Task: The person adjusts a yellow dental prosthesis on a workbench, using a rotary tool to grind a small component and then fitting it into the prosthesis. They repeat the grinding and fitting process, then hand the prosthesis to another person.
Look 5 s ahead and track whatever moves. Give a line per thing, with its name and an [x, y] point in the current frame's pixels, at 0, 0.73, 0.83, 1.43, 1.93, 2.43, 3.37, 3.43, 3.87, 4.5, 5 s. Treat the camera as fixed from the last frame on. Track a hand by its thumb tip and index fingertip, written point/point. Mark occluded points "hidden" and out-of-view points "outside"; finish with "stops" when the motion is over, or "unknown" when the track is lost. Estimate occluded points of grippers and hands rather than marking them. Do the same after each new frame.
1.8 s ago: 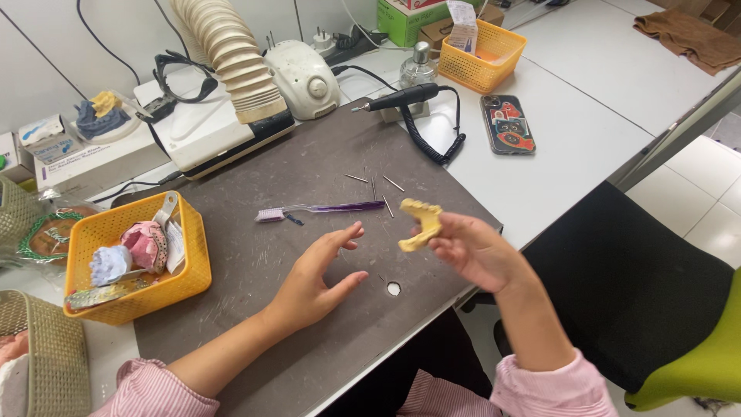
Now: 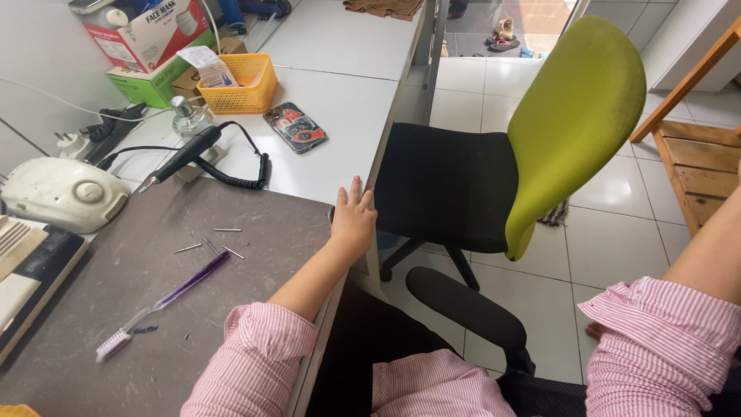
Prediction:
left hand: [366, 230]/[368, 213] [181, 327]/[38, 188] [121, 373]/outside outside/[114, 409] outside outside [176, 401]/[110, 387] [170, 406]/[101, 395] [205, 412]/[171, 388] [225, 391]/[207, 373] [156, 383]/[138, 372]
right hand: [723, 74]/outside [313, 285]/[265, 156] [277, 327]/[203, 211] [148, 361]/[140, 339] [120, 352]/[125, 340] [95, 298]/[59, 286] [145, 379]/[110, 379] [152, 379]/[116, 380] [147, 361]/[122, 371] [117, 355]/[74, 376] [120, 390]/[114, 376]

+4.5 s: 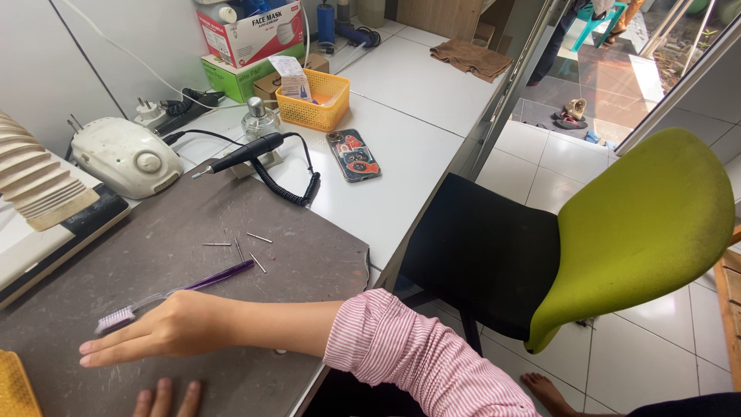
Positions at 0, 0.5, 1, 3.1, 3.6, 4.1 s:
left hand: [208, 406]/[197, 381] [147, 376]/[134, 361] [176, 378]/[165, 359] unknown
right hand: [127, 347]/[83, 359] [119, 385]/[118, 367] [121, 388]/[153, 362] [249, 413]/[225, 364] [267, 405]/[258, 336] [260, 396]/[251, 343]

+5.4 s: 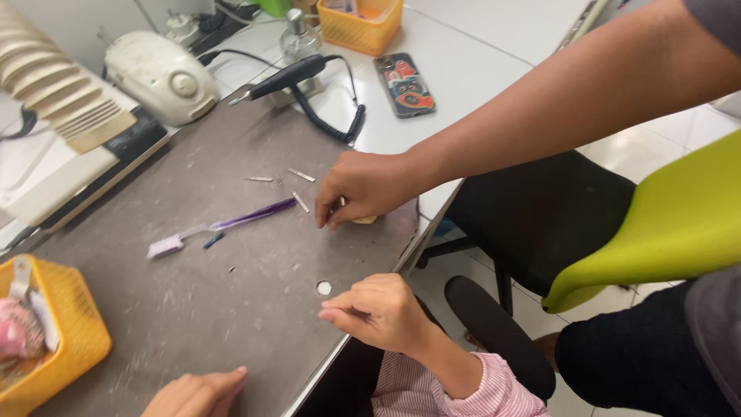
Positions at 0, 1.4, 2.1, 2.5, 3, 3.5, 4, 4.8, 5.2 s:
black rotary handpiece: [285, 79] [285, 79] [285, 79] [285, 79] [285, 79] [285, 79] [266, 87] [268, 32] [112, 139]
tiny dental crown: hidden hidden hidden [196, 280] hidden hidden hidden [176, 299] [176, 299]
left hand: [237, 378]/[237, 371] [203, 362]/[214, 326] [193, 300]/[206, 283] [181, 304]/[185, 283] [195, 308]/[192, 293] [188, 314]/[191, 298] [158, 309]/[160, 284] [127, 309]/[139, 287] [190, 300]/[142, 243]
right hand: [323, 314]/[328, 306] [230, 303]/[231, 291] [181, 310]/[182, 293] [246, 123]/[238, 108] [279, 60]/[280, 53] [177, 102]/[190, 91] [273, 78]/[250, 69] [286, 61]/[275, 26] [148, 190]/[135, 122]

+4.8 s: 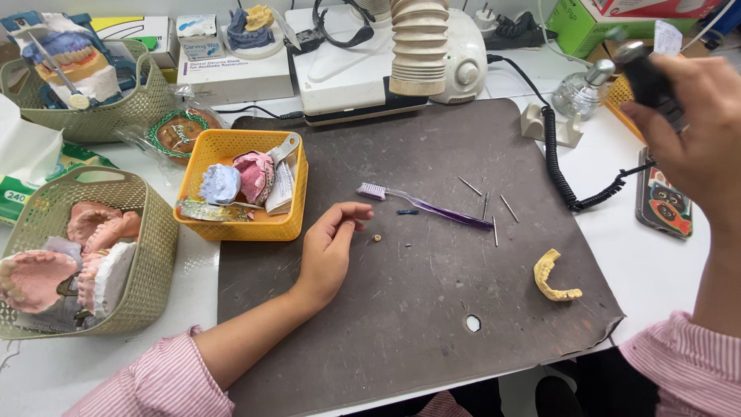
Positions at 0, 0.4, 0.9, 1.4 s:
black rotary handpiece: [648, 83] [622, 183] [515, 201] [513, 211]
left hand: [352, 221]/[369, 210] [434, 262]/[438, 197] [476, 246]/[455, 187] [472, 259]/[465, 249]
right hand: [631, 114]/[654, 80] [527, 180]/[558, 121] [456, 203]/[464, 206] [449, 220]/[453, 233]

